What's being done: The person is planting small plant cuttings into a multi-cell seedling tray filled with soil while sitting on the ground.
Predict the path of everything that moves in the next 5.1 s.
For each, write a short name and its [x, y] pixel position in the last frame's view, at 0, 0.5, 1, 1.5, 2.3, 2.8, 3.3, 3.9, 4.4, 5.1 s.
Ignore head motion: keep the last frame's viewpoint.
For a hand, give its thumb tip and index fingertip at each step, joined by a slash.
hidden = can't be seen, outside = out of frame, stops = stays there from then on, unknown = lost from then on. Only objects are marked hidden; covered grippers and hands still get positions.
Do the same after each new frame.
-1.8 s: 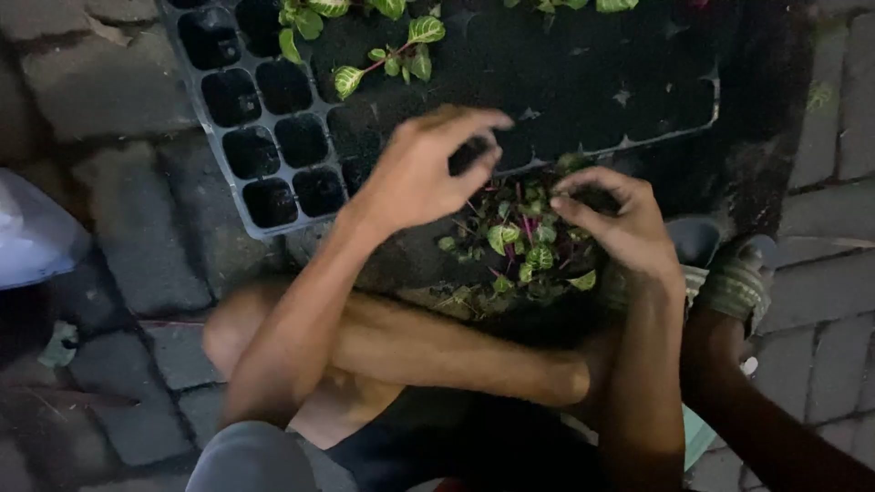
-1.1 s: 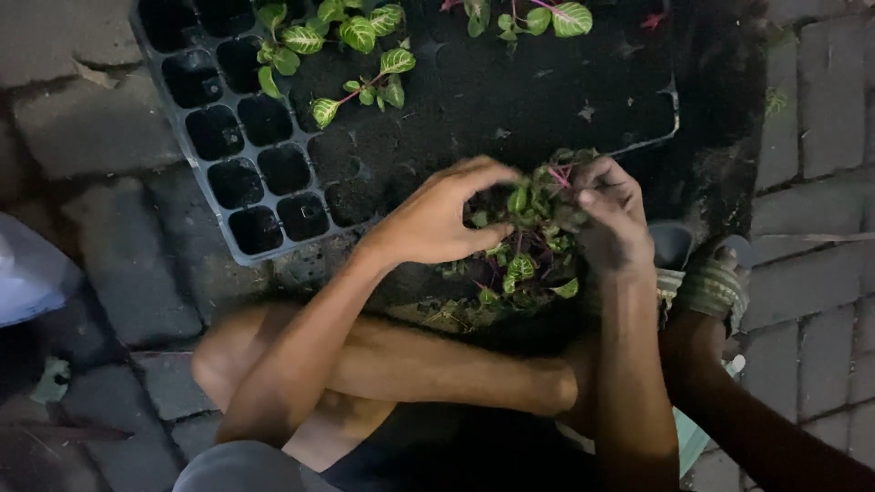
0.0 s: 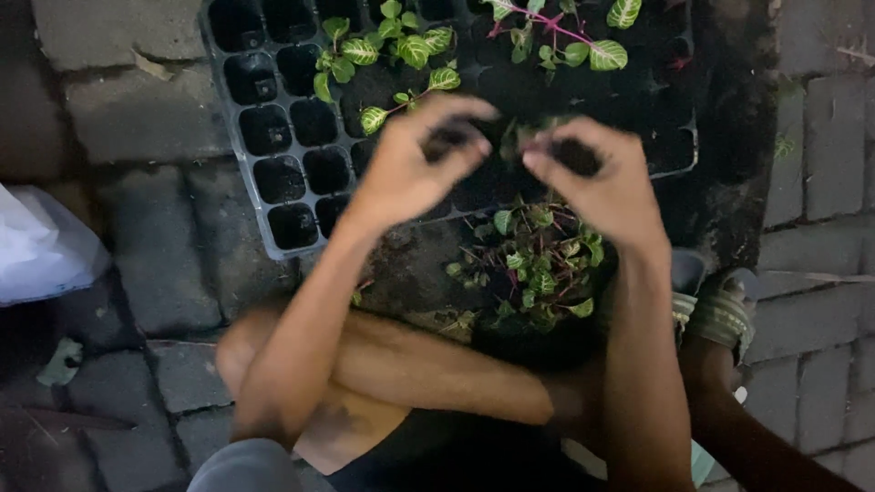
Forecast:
small dark-green cutting with thin stem: [520, 142] [494, 111] [479, 71] [447, 76] [476, 104] stops
red-stemmed cutting with long drooping leaf: hidden hidden hidden hidden hidden [526, 210] [530, 66] [511, 69] [513, 73] [520, 96]
left hand: [479, 149]/[491, 108] [394, 79]/[392, 47] [389, 80]/[389, 48] [394, 81]/[394, 50] [463, 237]/[479, 213] [503, 201]/[514, 176] [481, 191]/[493, 172] [480, 193]/[491, 176] [479, 192]/[490, 174] [473, 209]/[486, 189]
right hand: [523, 164]/[529, 151] [508, 93]/[488, 68] [487, 77]/[492, 58] [452, 88]/[455, 70] [534, 214]/[546, 168] [532, 214]/[538, 202] [541, 71]/[551, 53] [522, 71]/[531, 53] [521, 74]/[528, 52] [518, 161]/[542, 118]

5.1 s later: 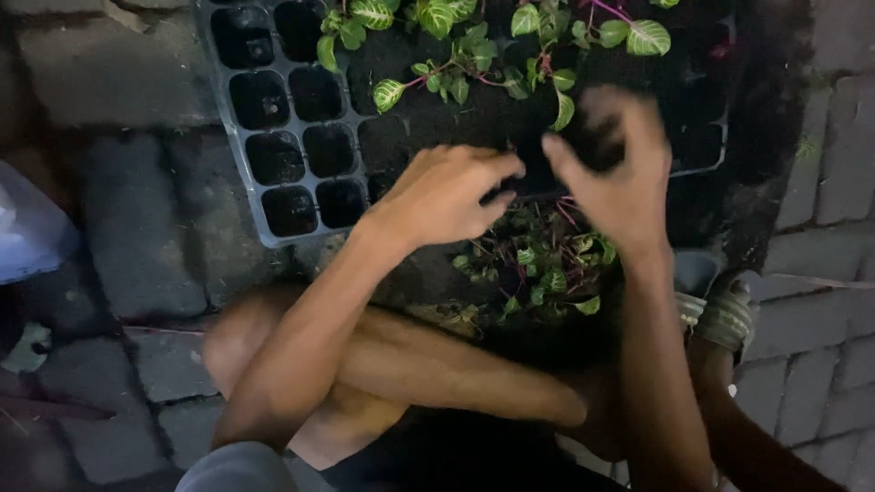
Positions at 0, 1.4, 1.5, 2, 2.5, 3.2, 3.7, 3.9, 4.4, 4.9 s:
tiny thin red stem piece: [511, 148] [539, 169] [538, 165] [539, 158] [540, 152] hidden hidden hidden hidden hidden
bushy olive-green cutting: hidden [597, 204] [625, 180] [634, 48] [607, 44] [616, 40] stops
left hand: [498, 195]/[512, 174] [536, 190]/[552, 171] [536, 186]/[555, 165] [532, 183]/[553, 162] [535, 178]/[557, 127] [545, 199]/[569, 112] [539, 199]/[563, 134] [538, 198]/[561, 141] [538, 200]/[559, 151] [536, 200]/[560, 154]
right hand: [551, 146]/[586, 99] [596, 221]/[619, 188] [621, 201]/[650, 168] [640, 61]/[659, 30] [619, 56]/[644, 21] [664, 119]/[652, 112] [640, 84]/[640, 64] [641, 74]/[642, 54] [628, 77]/[630, 50] [637, 90]/[656, 38]

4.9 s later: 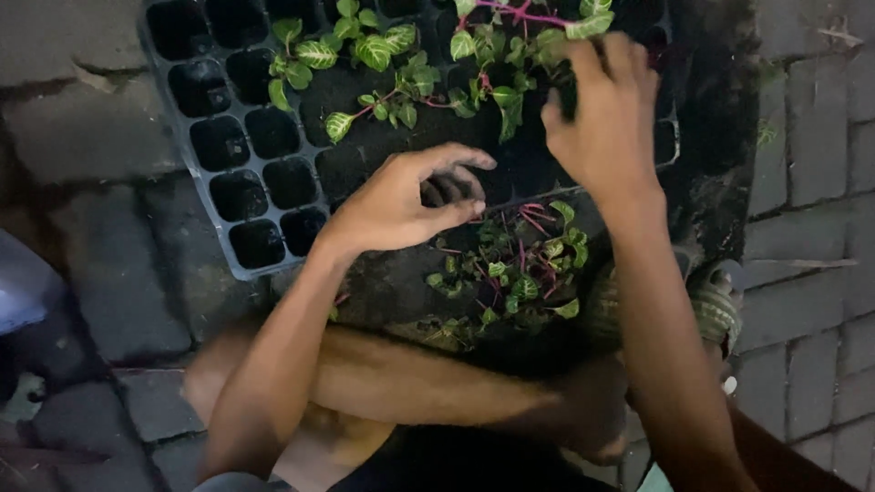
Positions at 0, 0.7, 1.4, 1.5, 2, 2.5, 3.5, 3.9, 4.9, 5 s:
small dark-red cutting: hidden [535, 217] [637, 117] [654, 65] [621, 37] hidden hidden hidden hidden hidden
right hand: [558, 98]/[562, 51] [542, 236]/[541, 223] [623, 126]/[640, 111] [630, 79]/[637, 66] [596, 47]/[610, 33] [578, 94]/[578, 64] [557, 72]/[565, 60] [565, 74]/[570, 68] [559, 22]/[549, 8] [554, 11]/[547, 1]

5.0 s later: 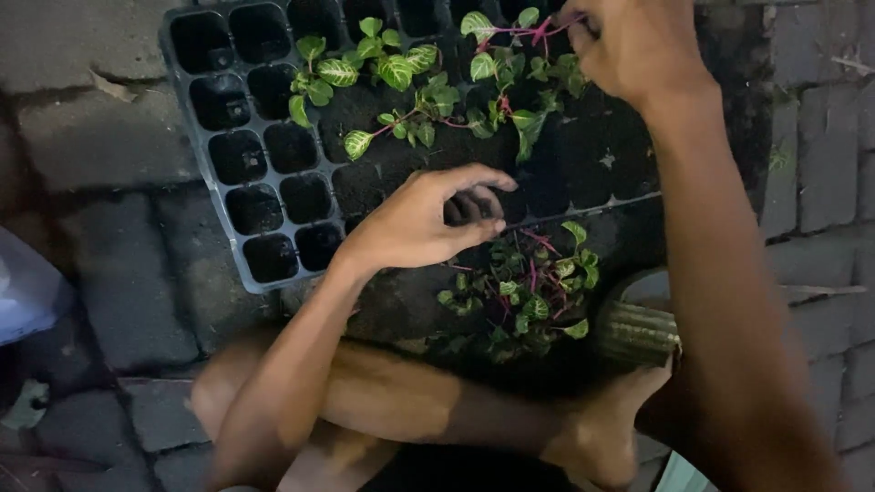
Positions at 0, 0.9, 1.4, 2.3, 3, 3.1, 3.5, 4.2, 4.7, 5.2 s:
nearly bare pink stem cutting: hidden hidden hidden hidden hidden [545, 243] [539, 231] [263, 150] [282, 150] [294, 162]
bright green cutting with striped leaves: hidden hidden [572, 240] [572, 240] [590, 247] [592, 248] [601, 251] [592, 241] [588, 233] [593, 228]
left hand: [493, 230]/[510, 189] [496, 231]/[514, 187] [494, 231]/[512, 187] [489, 232]/[508, 188] [521, 246]/[551, 238] [535, 238]/[549, 233] [525, 232]/[520, 233] [272, 160]/[244, 144] [281, 157]/[235, 111] [295, 169]/[239, 119]
right hand: [580, 29]/[573, 18] [562, 46]/[563, 31] [555, 38]/[546, 16] [677, 127]/[691, 99] [568, 265]/[576, 242] [571, 266]/[591, 241] [585, 249]/[593, 236] [607, 237]/[623, 220] [612, 241]/[618, 225] [584, 245]/[598, 228]

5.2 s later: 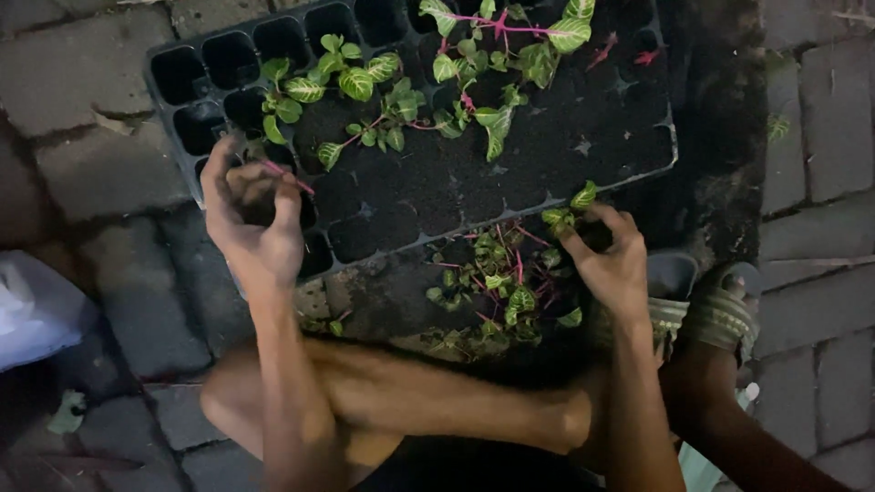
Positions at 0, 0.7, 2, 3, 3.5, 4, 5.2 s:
nearly bare pink stem cutting: [282, 171] [291, 185] [331, 187] [325, 192] stops
bright green cutting with striped leaves: [570, 208] [617, 198] [636, 104] stops
short pink stem piece: hidden hidden hidden [537, 226] [596, 174] [596, 109] hidden
sprig with small dull-green leaves: hidden hidden hidden [464, 250] [461, 229] [418, 201] [384, 160]
left hand: [278, 176]/[222, 138] [313, 194]/[292, 153] [342, 205]/[329, 152] [467, 248]/[476, 235] [420, 224]/[431, 219] [366, 208]/[368, 175] [370, 184]/[372, 166]
right hand: [567, 226]/[582, 208] [630, 210]/[636, 195] [618, 179]/[642, 136] [544, 225]/[554, 220] [608, 178]/[618, 169] [593, 124]/[603, 110] [532, 166]/[536, 152]

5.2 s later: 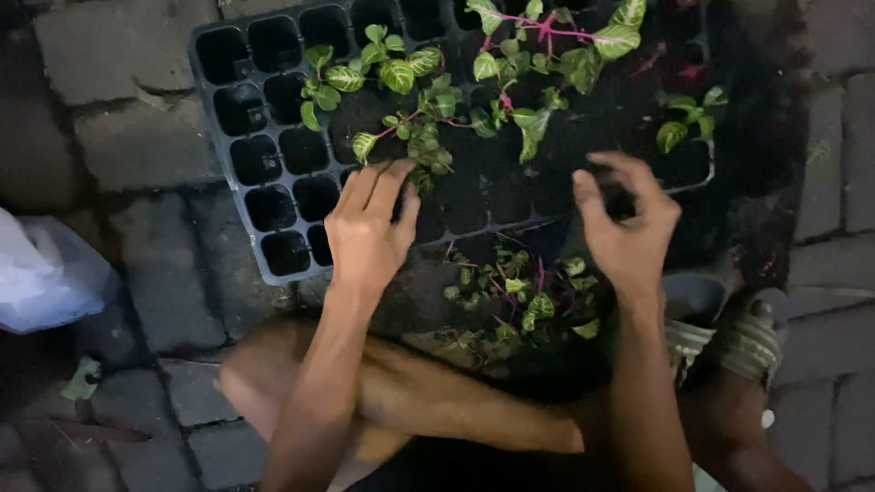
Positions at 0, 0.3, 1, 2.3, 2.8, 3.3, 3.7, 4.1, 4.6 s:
branched magenta cutting with pale leaves: hidden hidden [594, 261] [618, 127] [615, 129] [611, 122] [623, 136] stops
reddish stem cutting with few leaves: hidden hidden hidden [511, 299] [484, 271] [462, 168] [494, 151] [494, 141] hidden
left hand: [411, 178]/[416, 160] [410, 187]/[422, 170] [516, 270]/[541, 250] [507, 289]/[504, 280] [468, 248]/[470, 235] [439, 172]/[431, 148] [482, 157]/[489, 137] [503, 161]/[514, 147] [480, 216]/[494, 192]
right hand: [583, 172]/[589, 157] [558, 245]/[559, 229] [603, 279]/[603, 259] [627, 122]/[638, 118] [619, 129]/[630, 124] [616, 127]/[616, 114] [585, 226]/[600, 203] [563, 265]/[579, 253] [563, 268]/[580, 258]

